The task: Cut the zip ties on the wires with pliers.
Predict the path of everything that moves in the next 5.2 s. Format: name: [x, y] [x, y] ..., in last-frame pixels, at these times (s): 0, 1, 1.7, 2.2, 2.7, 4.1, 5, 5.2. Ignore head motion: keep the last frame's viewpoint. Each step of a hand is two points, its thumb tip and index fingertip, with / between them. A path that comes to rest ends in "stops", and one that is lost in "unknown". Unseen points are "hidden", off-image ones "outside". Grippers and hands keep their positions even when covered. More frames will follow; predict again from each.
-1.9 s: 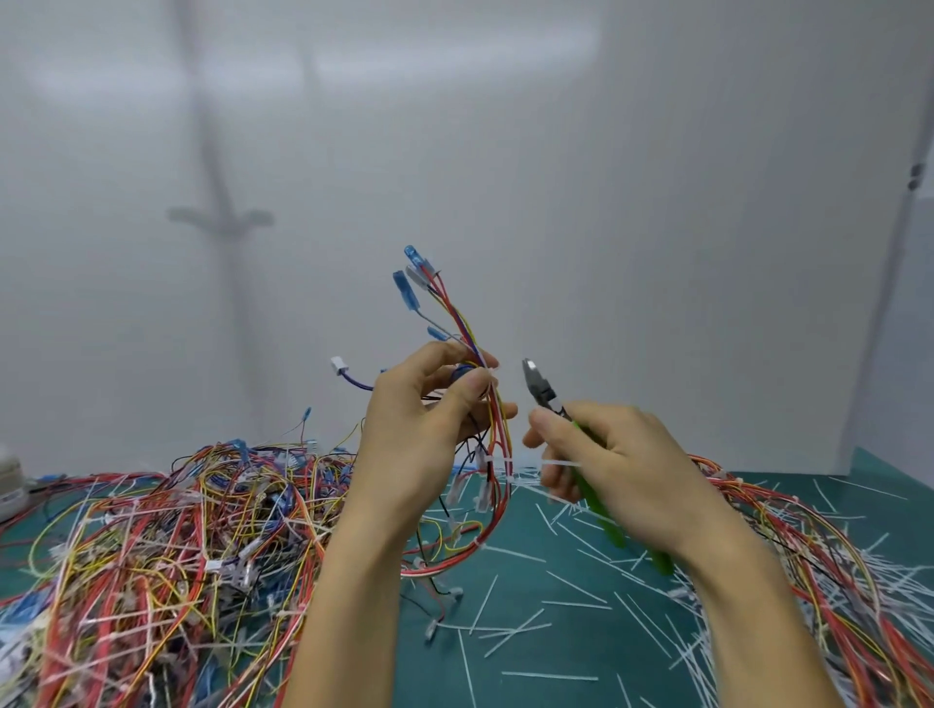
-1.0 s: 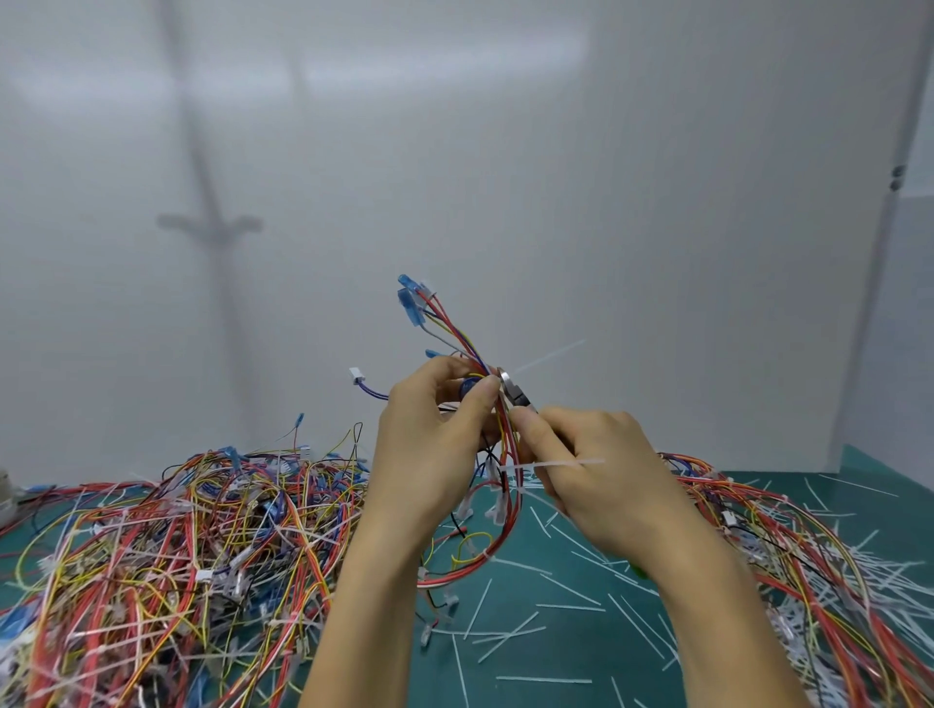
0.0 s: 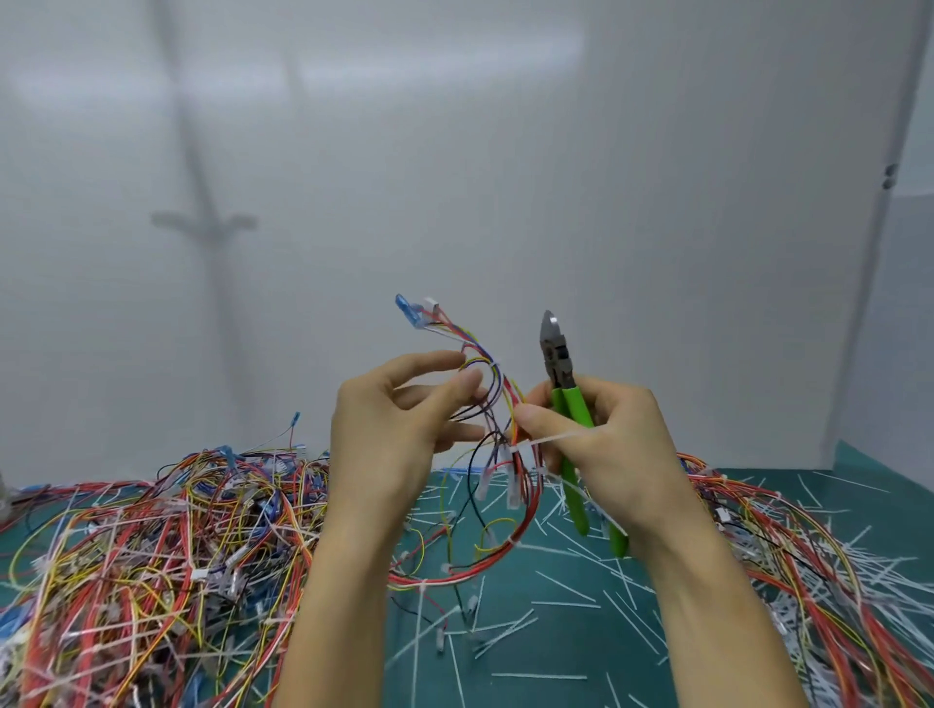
green-handled cutting pliers: [572, 407] [583, 402] [543, 425] [530, 418] [572, 424] [549, 451] [566, 433] [527, 439]
multicolored wire harness: [522, 445] [532, 453] [497, 436] [505, 437] [480, 439] [482, 434] [414, 443] [412, 447]
left hand: [476, 368]/[468, 355] [513, 418]/[521, 417] [470, 375]/[464, 382] [480, 380]/[476, 384] [463, 354]/[461, 382] [476, 405]/[425, 352] [440, 374]/[421, 358] [427, 358]/[420, 361]
right hand: [513, 408]/[523, 427] [518, 388]/[531, 395] [527, 414]/[537, 453] [521, 410]/[538, 461] [549, 361]/[523, 431] [501, 443]/[530, 472] [505, 423]/[527, 451] [470, 434]/[480, 444]

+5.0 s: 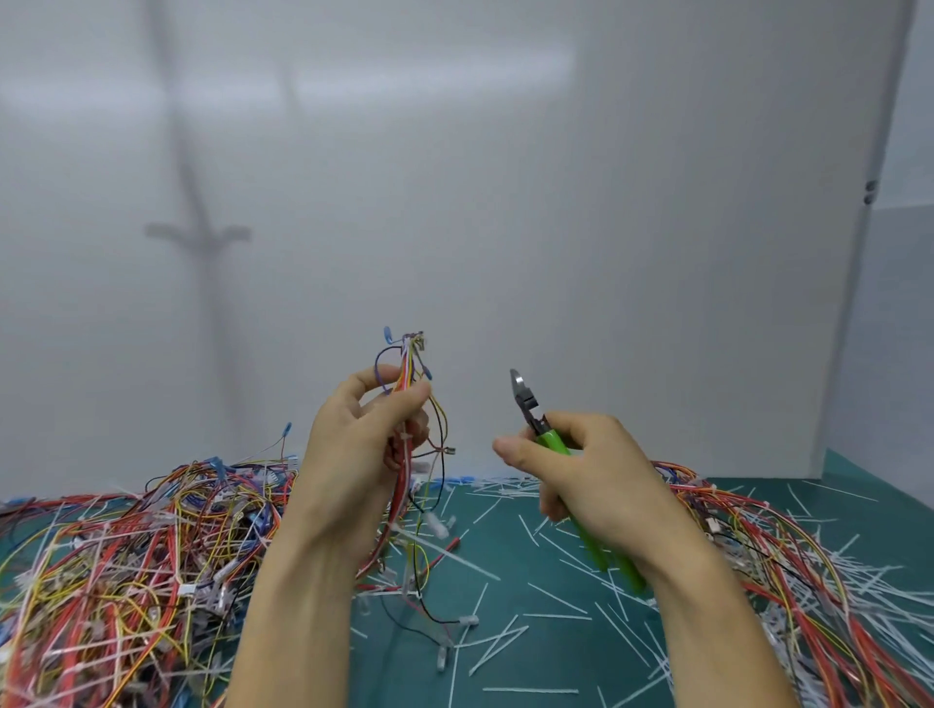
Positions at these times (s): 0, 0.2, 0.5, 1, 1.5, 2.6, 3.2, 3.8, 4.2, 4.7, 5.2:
green-handled cutting pliers: [555, 445] [517, 452] [529, 436] [598, 410] [520, 436] [593, 411] [609, 413] [593, 407] [570, 444] [533, 495] [526, 492]
multicolored wire harness: [404, 455] [402, 460] [396, 456] [414, 458] [453, 446] [542, 440] [577, 442] [506, 447] [462, 431] [465, 431] [477, 433]
left hand: [430, 387]/[411, 371] [416, 372]/[410, 374] [404, 370]/[398, 379] [429, 393]/[429, 374] [454, 382]/[444, 348] [501, 386]/[517, 410] [465, 414]/[475, 404] [521, 440]/[509, 419] [459, 408]/[451, 387] [463, 401]/[455, 378] [474, 402]/[466, 382]
right hand: [495, 436]/[516, 463] [460, 446]/[470, 457] [478, 426]/[478, 436] [548, 385]/[544, 396] [443, 431]/[462, 443] [548, 396]/[540, 387] [570, 390]/[556, 392] [565, 359]/[536, 376] [554, 373]/[527, 435] [485, 416]/[490, 488] [482, 417]/[487, 486]

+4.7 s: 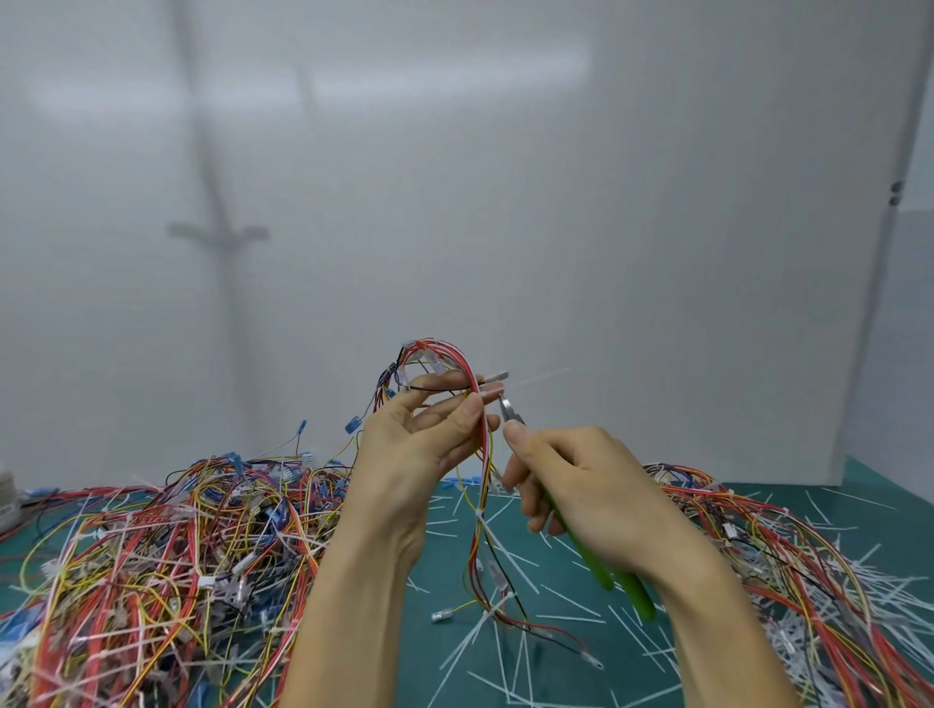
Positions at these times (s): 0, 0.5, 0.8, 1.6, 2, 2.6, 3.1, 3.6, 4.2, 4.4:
green-handled cutting pliers: [550, 496] [544, 493] [541, 485] [550, 493] [553, 472] [580, 442] [582, 438] [580, 495] [559, 502] [561, 503]
multicolored wire harness: [483, 431] [494, 433] [496, 433] [497, 433] [479, 432] [523, 434] [515, 433] [488, 410] [478, 399] [479, 399]
left hand: [482, 400]/[473, 378] [492, 402]/[485, 382] [492, 394]/[485, 381] [497, 397]/[488, 387] [483, 394]/[473, 382] [521, 439]/[497, 363] [537, 462]/[510, 362] [505, 425]/[450, 332] [493, 405]/[420, 343] [490, 404]/[422, 343]
right hand: [504, 416]/[507, 488] [501, 417]/[504, 486] [512, 413]/[506, 485] [504, 411]/[519, 490] [511, 403]/[515, 479] [518, 420]/[524, 441] [527, 414]/[525, 430] [523, 443]/[534, 495] [505, 429]/[526, 507] [507, 430]/[527, 508]

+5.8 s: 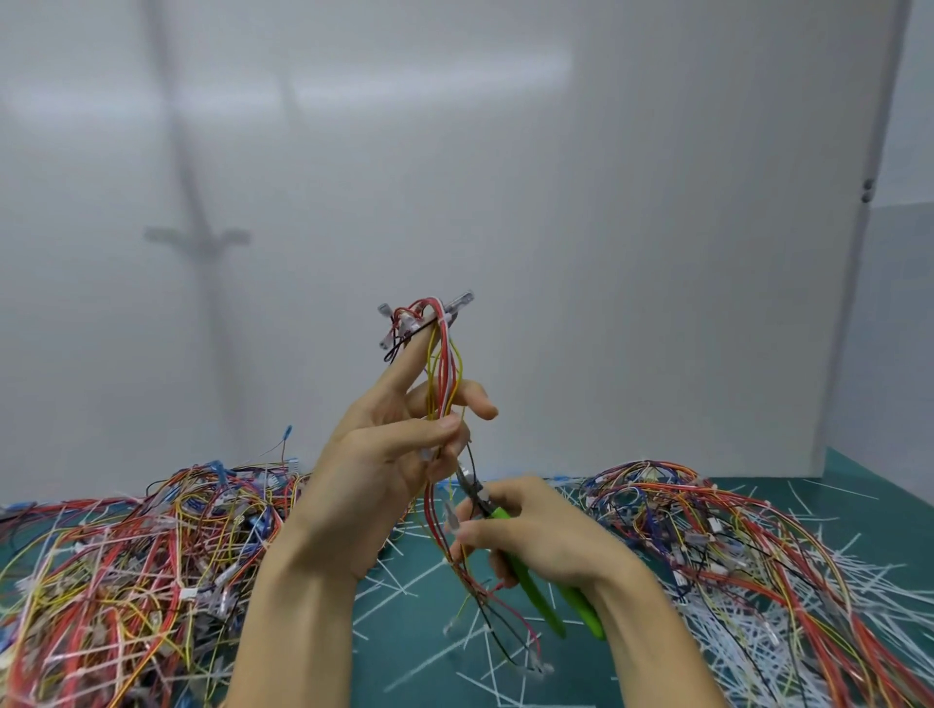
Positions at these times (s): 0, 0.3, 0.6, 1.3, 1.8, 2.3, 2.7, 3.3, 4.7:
green-handled cutting pliers: [505, 531] [565, 465] [585, 436] [597, 432] [605, 430] [519, 485] [512, 478] [508, 475] [516, 479]
multicolored wire harness: [442, 394] [416, 417] [468, 431] [471, 443] [434, 429] [410, 439] [404, 435] stops
left hand: [463, 427]/[471, 320] [451, 436]/[456, 396] [550, 482]/[522, 464] [521, 494]/[486, 465] [491, 436]/[457, 431] [464, 412]/[413, 420] [464, 404]/[411, 414] stops
right hand: [457, 523]/[455, 527] [511, 439]/[511, 442] [529, 405]/[534, 402] [545, 397]/[550, 397] [593, 356]/[559, 400] [489, 419]/[497, 488] [487, 406]/[487, 476] [487, 403]/[484, 472] [488, 398]/[490, 472]

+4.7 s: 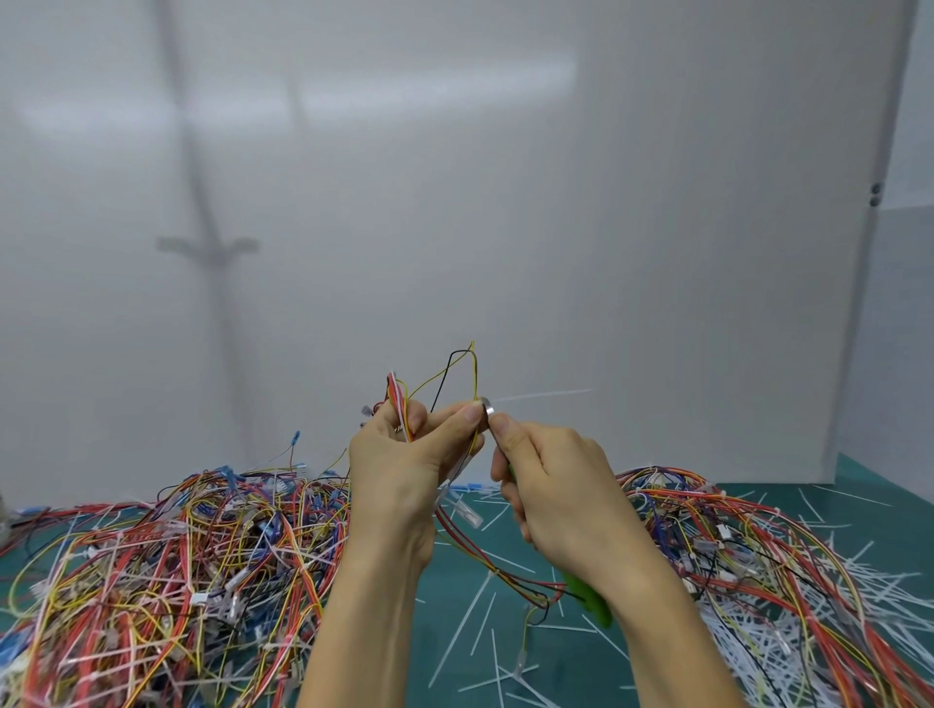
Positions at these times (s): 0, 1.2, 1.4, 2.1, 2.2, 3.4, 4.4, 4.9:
green-handled cutting pliers: [522, 486] [552, 461] [571, 449] [582, 455] [581, 455] [585, 459] [550, 506] [544, 507]
multicolored wire harness: [412, 435] [489, 438] [520, 440] [534, 484] [522, 484] [480, 499] [468, 511] [466, 512]
left hand: [477, 409]/[419, 421] [476, 401]/[506, 407] [467, 415]/[511, 413] [540, 554]/[551, 524] [531, 540]/[546, 515] [481, 431]/[492, 424] [487, 428]/[501, 444] [482, 430]/[501, 444]
right hand: [495, 405]/[497, 479] [487, 440]/[500, 462] [512, 423]/[516, 439] [534, 403]/[538, 425] [532, 406]/[531, 426] [538, 413]/[522, 434] [495, 436]/[516, 505] [490, 434]/[517, 502]

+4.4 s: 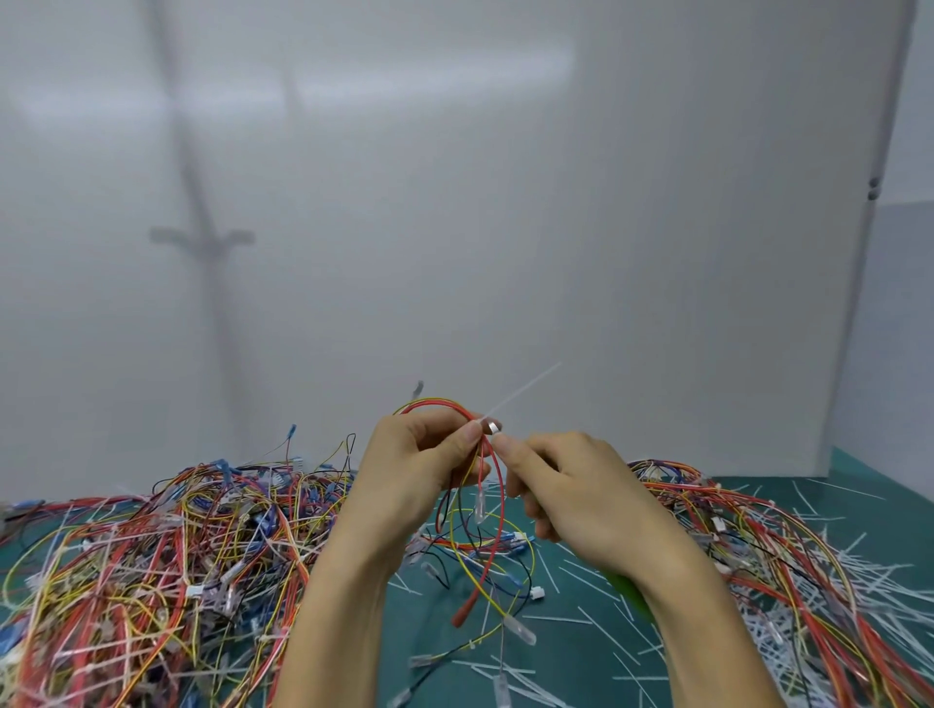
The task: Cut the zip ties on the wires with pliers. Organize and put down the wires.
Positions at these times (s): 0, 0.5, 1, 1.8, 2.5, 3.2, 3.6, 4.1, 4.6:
green-handled cutting pliers: [546, 496] [540, 497] [547, 500] [546, 497] [610, 588] [571, 608] stops
multicolored wire harness: [464, 504] [463, 504] [463, 504] [455, 509] [438, 517] [468, 499] [555, 495] [476, 488] [524, 452]
left hand: [484, 420]/[497, 437] [479, 422]/[497, 437] [478, 430]/[486, 456] [468, 419]/[488, 438] [435, 419]/[465, 437] [462, 468]/[486, 436] [504, 544]/[553, 530] [470, 417]/[505, 451] [528, 499]/[542, 480]
right hand: [491, 428]/[513, 498] [487, 426]/[514, 494] [487, 428]/[515, 504] [501, 420]/[515, 488] [530, 550]/[556, 540] [525, 478]/[517, 487] [566, 396]/[527, 418] [453, 526]/[446, 563] [539, 387]/[504, 427]

